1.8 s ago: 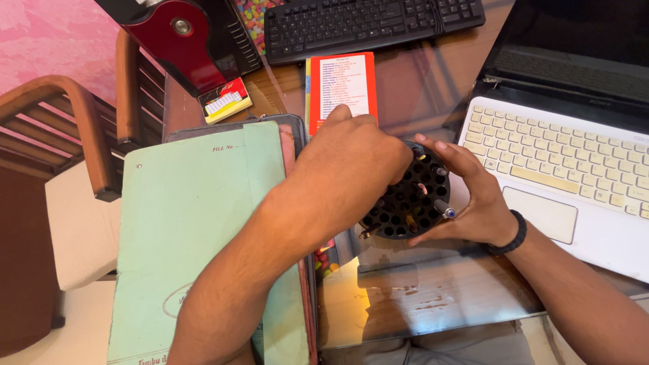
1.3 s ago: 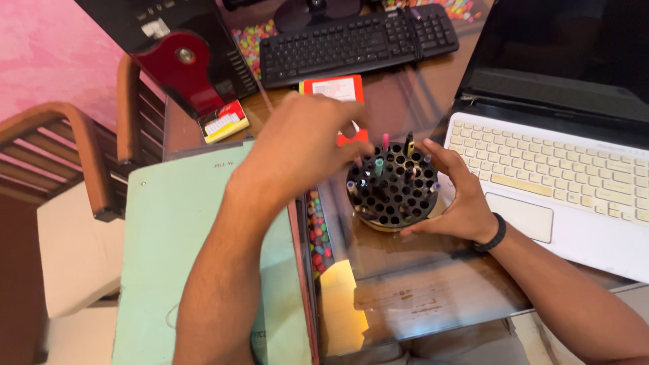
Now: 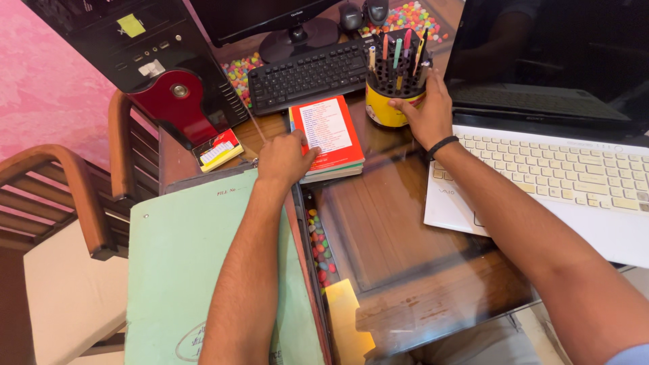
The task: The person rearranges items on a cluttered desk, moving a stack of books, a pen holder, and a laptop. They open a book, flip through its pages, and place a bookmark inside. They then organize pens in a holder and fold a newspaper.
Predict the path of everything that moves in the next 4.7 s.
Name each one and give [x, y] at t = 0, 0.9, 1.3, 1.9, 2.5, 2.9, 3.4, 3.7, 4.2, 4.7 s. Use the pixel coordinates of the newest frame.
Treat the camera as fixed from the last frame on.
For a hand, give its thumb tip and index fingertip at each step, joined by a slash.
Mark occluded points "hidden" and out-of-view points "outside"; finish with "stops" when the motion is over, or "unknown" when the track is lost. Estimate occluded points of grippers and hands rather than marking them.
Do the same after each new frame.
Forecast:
stack of books with a red cover: [327, 137] [312, 146] [311, 155] [358, 188] [459, 279] outside outside outside outside outside
left hand: [318, 151]/[302, 144] [322, 146]/[308, 129] [327, 148]/[313, 135] [328, 131]/[317, 128] [351, 138]/[330, 141] [408, 263]/[383, 223] [419, 319]/[373, 263] [424, 326]/[385, 270] [442, 329]/[391, 269] [438, 336]/[385, 307]
right hand: [393, 102]/[427, 69] [343, 177]/[359, 139] [360, 149]/[370, 139] [402, 181]/[390, 178] [454, 276]/[459, 237] [462, 287]/[459, 252] [468, 300]/[461, 252] [470, 304]/[462, 254] [459, 295]/[459, 260] [466, 300]/[468, 266]

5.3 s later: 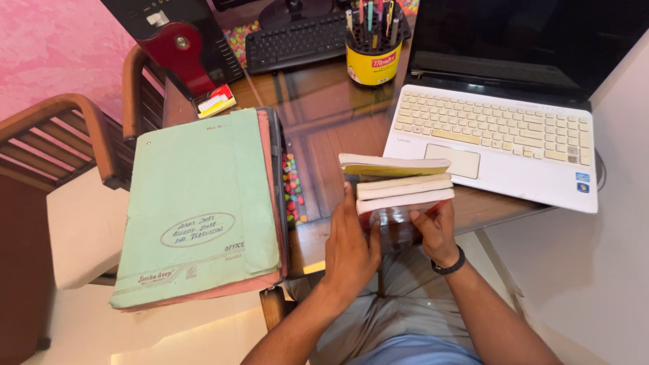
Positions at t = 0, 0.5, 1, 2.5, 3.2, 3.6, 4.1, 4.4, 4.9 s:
light blue book with red title and white back: hidden hidden hidden hidden [398, 187] [402, 190] [379, 186] [361, 181] [286, 216]
left hand: [376, 225]/[344, 187] [369, 219]/[357, 191] [369, 219]/[352, 187] [371, 216]/[352, 190] [362, 224]/[362, 208] [350, 219]/[358, 209] [357, 214]/[343, 209] [331, 201]/[329, 198] [288, 213]/[268, 210]
right hand: [414, 213]/[419, 183] [414, 211]/[417, 188] [406, 210]/[410, 189] [401, 209]/[409, 185] [406, 215]/[416, 185] [408, 214]/[418, 186] [409, 207]/[414, 186] [405, 205]/[411, 185] [403, 202]/[409, 184]

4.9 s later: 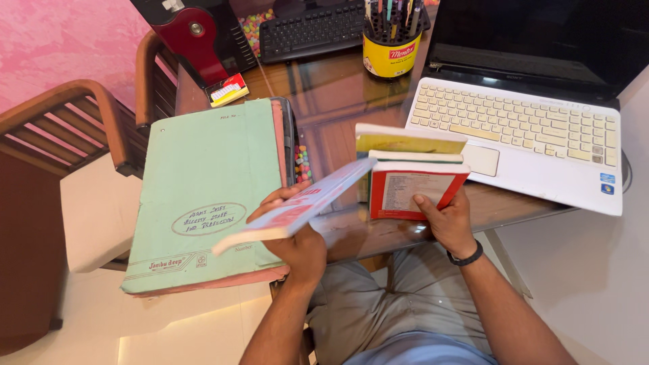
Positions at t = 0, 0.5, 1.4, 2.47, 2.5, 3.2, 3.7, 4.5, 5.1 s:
stack of books with a red cover: [414, 177] [410, 154] [414, 165] [418, 181] [418, 182] [389, 174] [349, 134] [334, 69] [334, 74]
light blue book with red title and white back: [299, 208] [398, 190] [420, 197] [422, 201] [423, 202] [396, 189] [355, 129] [338, 64] [338, 69]
left hand: [300, 205]/[281, 202] [369, 200]/[356, 187] [386, 209]/[370, 188] [399, 220]/[377, 189] [398, 221]/[376, 190] [385, 216]/[352, 173] [343, 149]/[325, 128] [329, 78]/[310, 64] [327, 81]/[312, 80]
right hand: [418, 196]/[424, 177] [429, 200]/[429, 169] [424, 205]/[421, 180] [429, 210]/[426, 179] [428, 209]/[427, 178] [406, 186]/[391, 174] [393, 139]/[381, 133] [407, 165]/[420, 135] [407, 167]/[419, 138]

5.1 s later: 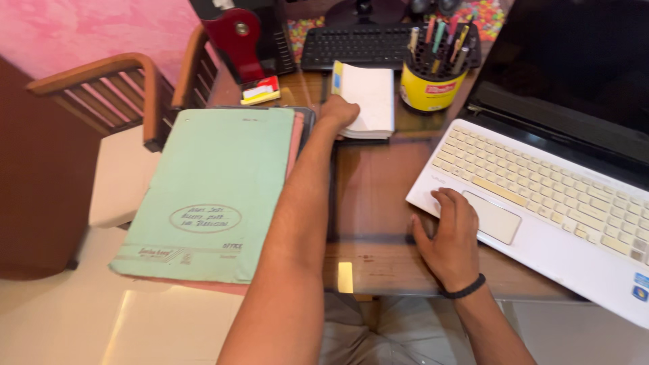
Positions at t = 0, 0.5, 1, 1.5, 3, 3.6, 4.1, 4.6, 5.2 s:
light blue book with red title and white back: [367, 98] [362, 98] [360, 94] [359, 93] [358, 91] [358, 91] [364, 87] [364, 97] [433, 166]
left hand: [353, 109]/[339, 104] [384, 105]/[353, 85] [389, 123]/[355, 90] [388, 124]/[355, 84] [408, 124]/[380, 79] [391, 109]/[364, 78] [388, 103]/[363, 84] [372, 115]/[363, 112] [390, 154]/[390, 152]
right hand: [416, 219]/[435, 193] [415, 217]/[433, 192] [414, 215]/[432, 191] [413, 213]/[431, 188] [416, 212]/[434, 187] [422, 205]/[439, 182] [423, 204]/[439, 181] [424, 206]/[440, 184] [451, 205]/[465, 174]

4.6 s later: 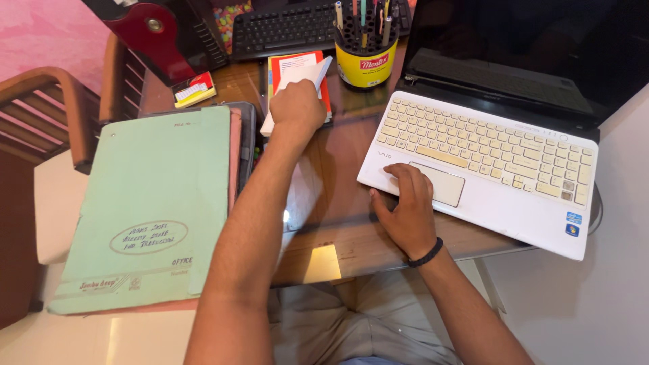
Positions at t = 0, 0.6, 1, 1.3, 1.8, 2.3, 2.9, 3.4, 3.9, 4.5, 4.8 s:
light blue book with red title and white back: [304, 83] [374, 154] [411, 175] [567, 207] outside outside outside outside outside outside outside
left hand: [315, 101]/[306, 99] [330, 146]/[332, 142] [379, 200]/[388, 161] [505, 218]/[532, 179] [596, 359]/[620, 325] [582, 340]/[603, 322] [600, 341]/[607, 313] [601, 346]/[608, 319] [585, 328]/[600, 334] [594, 339]/[597, 321] [599, 338]/[608, 314]
right hand: [374, 194]/[386, 170] [397, 191]/[410, 156] [436, 185]/[447, 155] [591, 231]/[598, 206] outside outside outside outside outside outside outside

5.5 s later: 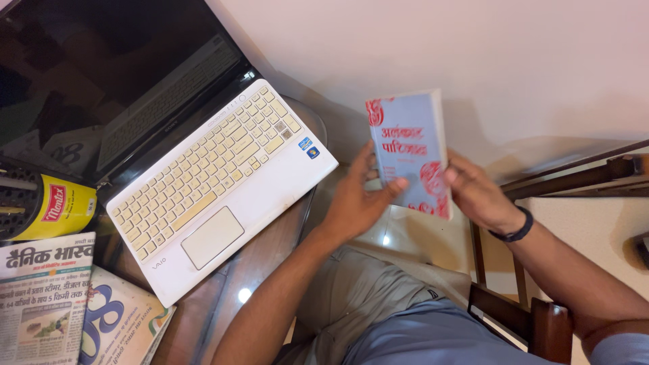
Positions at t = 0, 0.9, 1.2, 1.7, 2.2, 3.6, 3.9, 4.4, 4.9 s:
light blue book with red title and white back: [410, 154] [420, 166] [426, 155] [431, 157] [427, 161] [425, 166] [422, 167] [424, 162] [432, 165]
yellow paper bookmark: hidden hidden hidden hidden hidden [421, 175] [401, 174] [383, 154] [385, 157]
left hand: [400, 183]/[373, 142] [394, 176]/[401, 169] [382, 163]/[396, 160] [403, 175]/[407, 171] [399, 174]/[404, 169] [384, 166]/[381, 155] [391, 175]/[386, 168] [367, 161]/[365, 158] [377, 166]/[371, 161]
right hand: [440, 178]/[423, 151] [417, 205]/[412, 150] [481, 143]/[444, 140] [487, 139]/[446, 136] [498, 141]/[447, 135] [476, 143]/[437, 144] [469, 148]/[434, 149] [483, 144]/[441, 141] [489, 143]/[448, 140]

